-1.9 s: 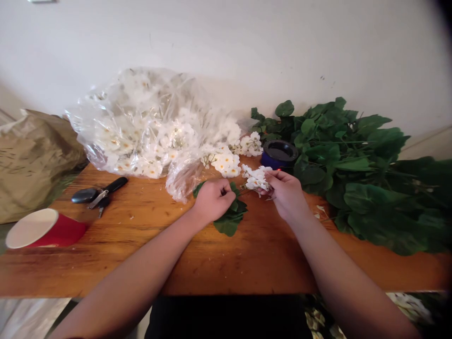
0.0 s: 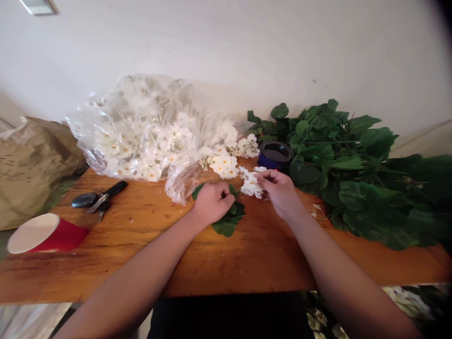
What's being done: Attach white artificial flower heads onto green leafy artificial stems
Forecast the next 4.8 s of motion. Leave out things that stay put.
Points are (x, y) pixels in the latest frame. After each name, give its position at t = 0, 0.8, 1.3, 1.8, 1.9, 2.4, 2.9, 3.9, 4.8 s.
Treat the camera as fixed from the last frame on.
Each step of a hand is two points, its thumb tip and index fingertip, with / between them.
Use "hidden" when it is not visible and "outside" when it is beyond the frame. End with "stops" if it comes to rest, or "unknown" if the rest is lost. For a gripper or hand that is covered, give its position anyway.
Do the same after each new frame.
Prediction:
right hand: (255, 176)/(257, 179) (252, 180)/(255, 173) (254, 181)/(255, 169) (252, 181)/(252, 183) (251, 183)/(251, 184) (248, 184)/(249, 179) (249, 187)/(250, 184) (243, 189)/(244, 184) (241, 189)/(242, 181)

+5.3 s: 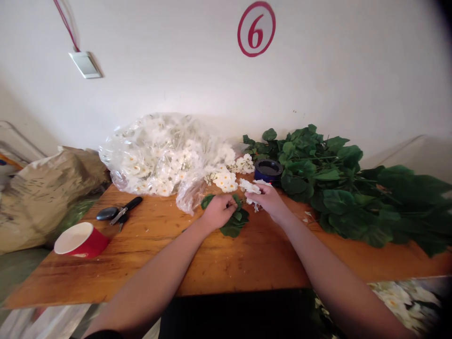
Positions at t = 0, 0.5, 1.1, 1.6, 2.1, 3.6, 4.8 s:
red paper cup: (81, 242) (81, 242) (81, 242) (69, 249) (238, 199) (248, 206) (247, 206)
white artificial flower cluster: (253, 190) (249, 188) (263, 184) stops
right hand: (245, 194)/(246, 189) (249, 186)/(251, 175) (53, 291)/(98, 220) (38, 276)/(75, 224) (231, 204)/(242, 183) (244, 201)/(244, 197) (245, 201)/(245, 196)

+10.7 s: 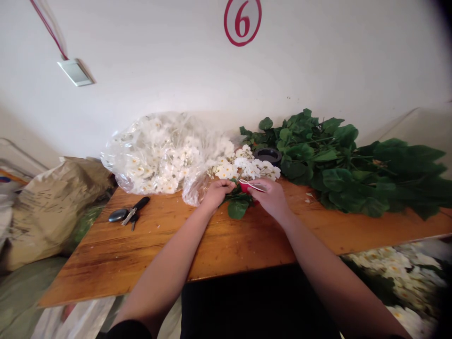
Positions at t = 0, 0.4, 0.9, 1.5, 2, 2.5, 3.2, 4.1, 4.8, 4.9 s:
red paper cup: (249, 189) (249, 189) (248, 188) (248, 188) (248, 188) (247, 188) (245, 187) (151, 242) outside outside
green leafy artificial stem: (237, 200) (237, 200) (237, 199) (237, 200) (237, 199) (237, 198) (237, 199) (239, 208) (243, 208) (245, 207)
left hand: (238, 186)/(235, 188) (238, 186)/(235, 188) (237, 185)/(235, 188) (237, 186)/(235, 188) (237, 185)/(234, 188) (237, 185)/(234, 187) (236, 185)/(234, 188) (244, 197)/(242, 200) (245, 200)/(243, 200) (246, 201)/(244, 201)
right hand: (249, 187)/(247, 184) (250, 187)/(248, 184) (250, 187)/(248, 184) (250, 187)/(247, 184) (251, 187)/(247, 183) (251, 188)/(246, 183) (251, 187)/(246, 183) (148, 238)/(141, 236) outside outside

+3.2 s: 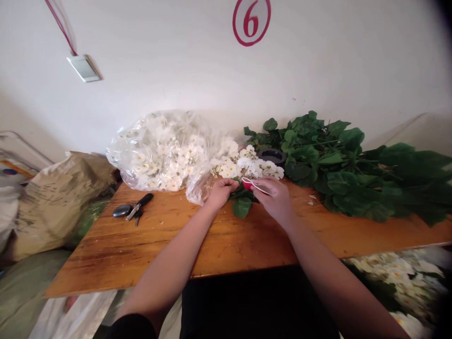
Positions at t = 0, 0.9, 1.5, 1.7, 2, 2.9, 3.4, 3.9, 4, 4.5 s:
red paper cup: (249, 186) (157, 237) outside outside outside (97, 337) (94, 335) (94, 338) (94, 338) (97, 332)
green leafy artificial stem: (241, 199) (242, 207) stops
left hand: (241, 184)/(238, 188) (247, 197)/(245, 199) (249, 199)/(247, 200) (250, 201)/(247, 200) stops
right hand: (256, 187)/(251, 182) (155, 233)/(148, 231) outside outside outside (93, 326)/(104, 313) (94, 318)/(107, 308) (93, 321)/(106, 313) (94, 322)/(106, 315) (98, 316)/(109, 306)

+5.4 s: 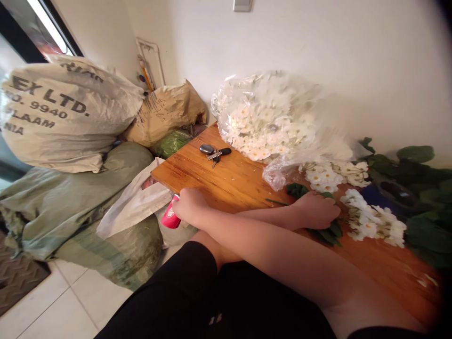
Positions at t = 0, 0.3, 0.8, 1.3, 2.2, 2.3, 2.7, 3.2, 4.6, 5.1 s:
red paper cup: (172, 213) (172, 213) (172, 215) (175, 212) (175, 212) (176, 214) (177, 209) (176, 211) (177, 215) (181, 206)
left hand: (331, 217)/(329, 215) (331, 217)/(330, 216) (331, 217)/(330, 216) (331, 218)/(330, 217) (331, 217)/(330, 217) (331, 218)/(331, 217) (330, 217)/(330, 217) (331, 217)/(330, 217) (332, 217)/(332, 216) (338, 211)/(332, 209)
right hand: (176, 206)/(180, 204) (176, 204)/(181, 203) (176, 206)/(180, 207) (178, 203)/(180, 205) (179, 200)/(181, 206) (179, 202)/(181, 208) (181, 198)/(183, 201) (180, 201)/(182, 205) (178, 204)/(181, 208) (182, 200)/(181, 201)

